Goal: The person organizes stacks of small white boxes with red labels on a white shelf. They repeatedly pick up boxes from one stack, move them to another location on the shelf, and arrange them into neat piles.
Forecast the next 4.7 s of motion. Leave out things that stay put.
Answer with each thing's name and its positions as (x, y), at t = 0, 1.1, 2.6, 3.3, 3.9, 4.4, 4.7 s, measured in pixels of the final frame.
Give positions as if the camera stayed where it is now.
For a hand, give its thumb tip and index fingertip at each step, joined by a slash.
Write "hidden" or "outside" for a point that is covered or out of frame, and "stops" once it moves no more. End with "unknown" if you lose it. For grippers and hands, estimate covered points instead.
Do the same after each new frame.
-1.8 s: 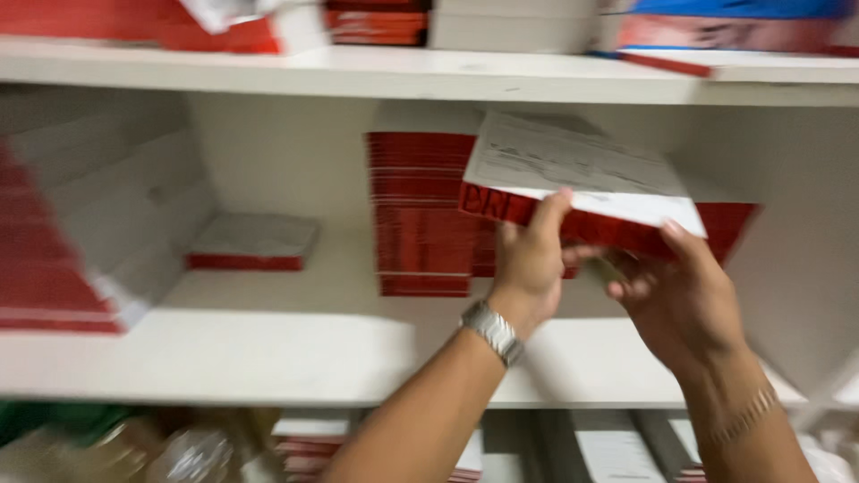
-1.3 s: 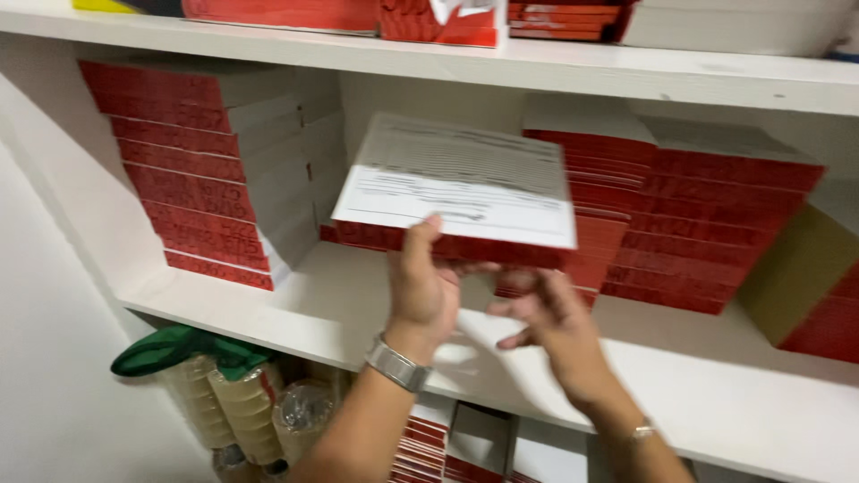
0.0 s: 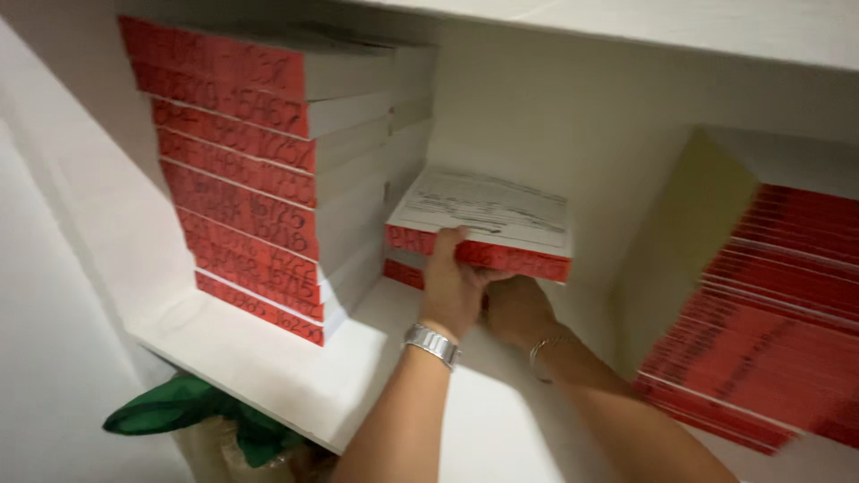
white paper pad with red spine: (481, 228) (473, 228) (462, 254) (463, 258) (511, 278) stops
left hand: (467, 225)/(470, 219) (455, 225)/(460, 221) (449, 249)/(441, 286) (452, 257)/(436, 276) (790, 421)/(794, 426) outside outside
right hand: (477, 302)/(483, 298) (461, 303)/(476, 317) (521, 268)/(518, 282) (577, 413)/(573, 381) outside outside outside

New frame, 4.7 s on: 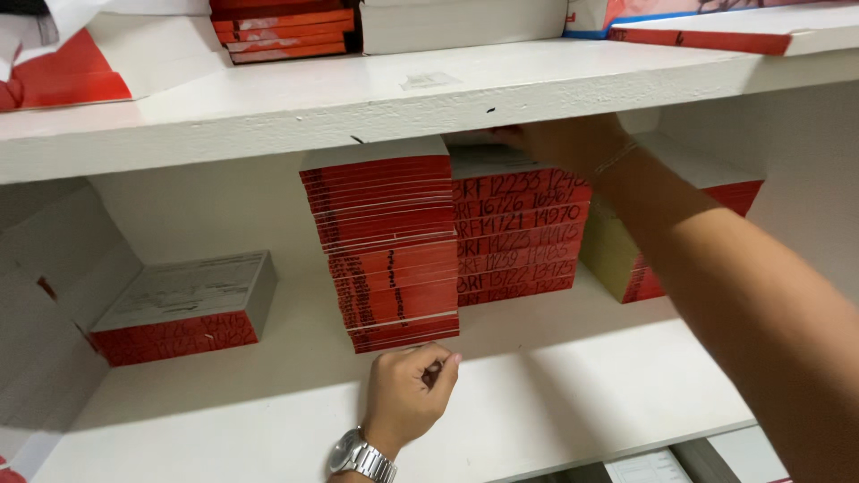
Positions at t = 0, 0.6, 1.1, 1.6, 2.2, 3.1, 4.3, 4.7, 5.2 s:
white paper pad with red spine: (507, 137) (545, 165) (595, 194) (540, 349) (179, 359) (157, 300) (164, 291) (152, 297) (152, 297)
left hand: (453, 357)/(448, 380) (555, 244)/(512, 230) (562, 193)/(520, 222) (508, 397)/(485, 420) (154, 390)/(138, 380) (127, 304)/(130, 318) (174, 316)/(107, 326) (246, 329)/(220, 318) (482, 340)/(487, 329)
right hand: (495, 136)/(506, 93) (560, 196)/(554, 160) (735, 211)/(686, 230) (647, 370)/(599, 323) (343, 414)/(355, 369) (342, 437)/(334, 421) (329, 447)/(323, 434) (395, 387)/(390, 370) (527, 209)/(520, 155)

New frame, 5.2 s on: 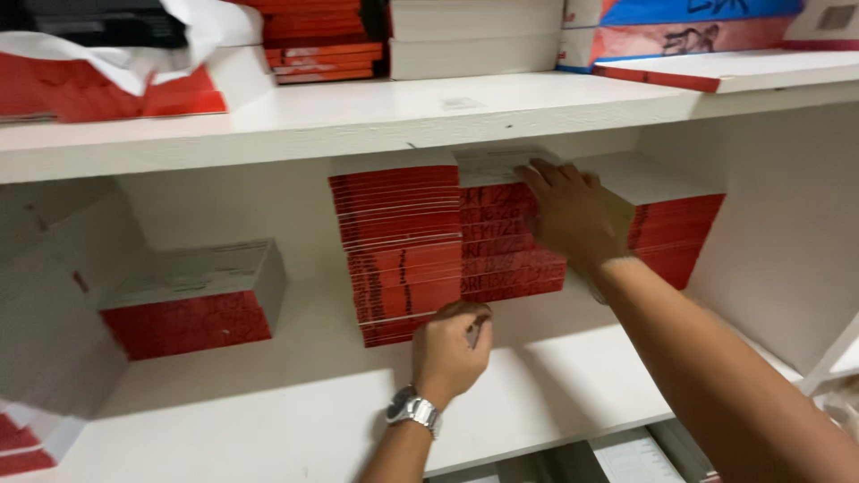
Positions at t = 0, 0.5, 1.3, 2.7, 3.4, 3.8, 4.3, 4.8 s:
white paper pad with red spine: (507, 180) (508, 177) (548, 204) (243, 336) (184, 289) (183, 279) stops
left hand: (484, 327)/(489, 318) (498, 345)/(504, 338) (553, 206)/(544, 233) (238, 379)/(224, 356) (175, 300)/(170, 298) (174, 283)/(157, 308) (234, 279)/(183, 270) (232, 284)/(182, 270)
right hand: (523, 214)/(517, 167) (508, 207)/(491, 172) (568, 259)/(555, 216) (398, 375)/(387, 342) (390, 396)/(380, 373) (389, 395)/(378, 374) (389, 395)/(377, 376) (383, 400)/(375, 381)

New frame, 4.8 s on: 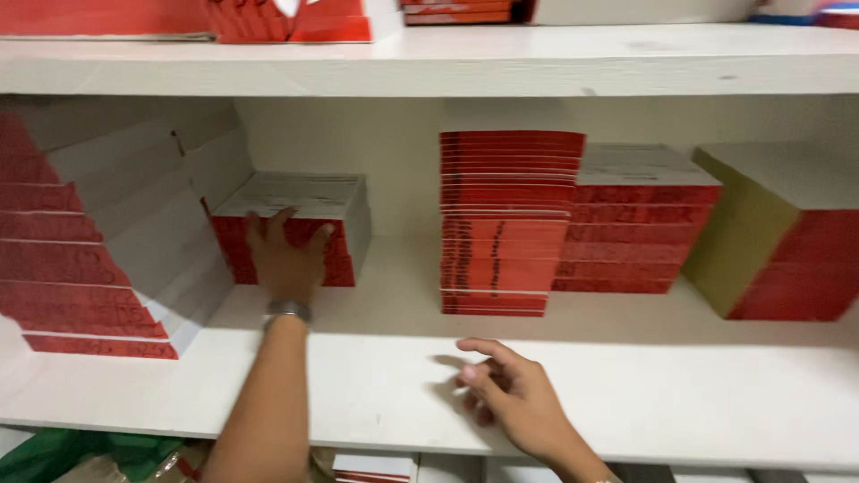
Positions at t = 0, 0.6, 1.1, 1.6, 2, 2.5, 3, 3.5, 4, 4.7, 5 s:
white paper pad with red spine: (644, 178) (644, 178) (644, 178) (632, 174) (630, 161) (642, 193) (719, 231) (760, 326) (507, 363) (274, 216) (274, 221)
left hand: (331, 230)/(289, 210) (536, 343)/(539, 345) (564, 360)/(563, 367) (563, 359)/(557, 371) (562, 361)/(556, 372) (560, 361)/(554, 363) (692, 190)/(613, 222) (656, 277)/(658, 288) (493, 375)/(466, 331) (279, 229)/(256, 219) (280, 225)/(244, 228)
right hand: (465, 371)/(457, 351) (588, 304)/(585, 296) (641, 223)/(650, 171) (614, 218)/(612, 164) (619, 193)/(622, 143) (646, 218)/(646, 196) (707, 260)/(701, 226) outside/(782, 290) (598, 340)/(589, 302) (431, 370)/(425, 341) (434, 366)/(425, 344)

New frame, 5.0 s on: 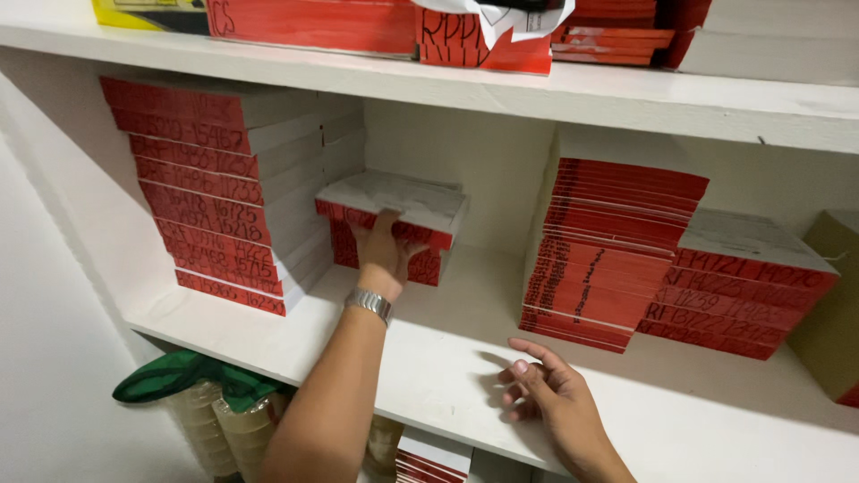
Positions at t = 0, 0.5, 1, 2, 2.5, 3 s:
white paper pad with red spine: (392, 208) (394, 174) (398, 149) (387, 189) (398, 187) (396, 187)
left hand: (396, 212)/(360, 211) (397, 188)/(384, 180) (378, 139)/(385, 135) (413, 208)/(375, 197) (396, 186)/(382, 215) (438, 223)/(385, 196)

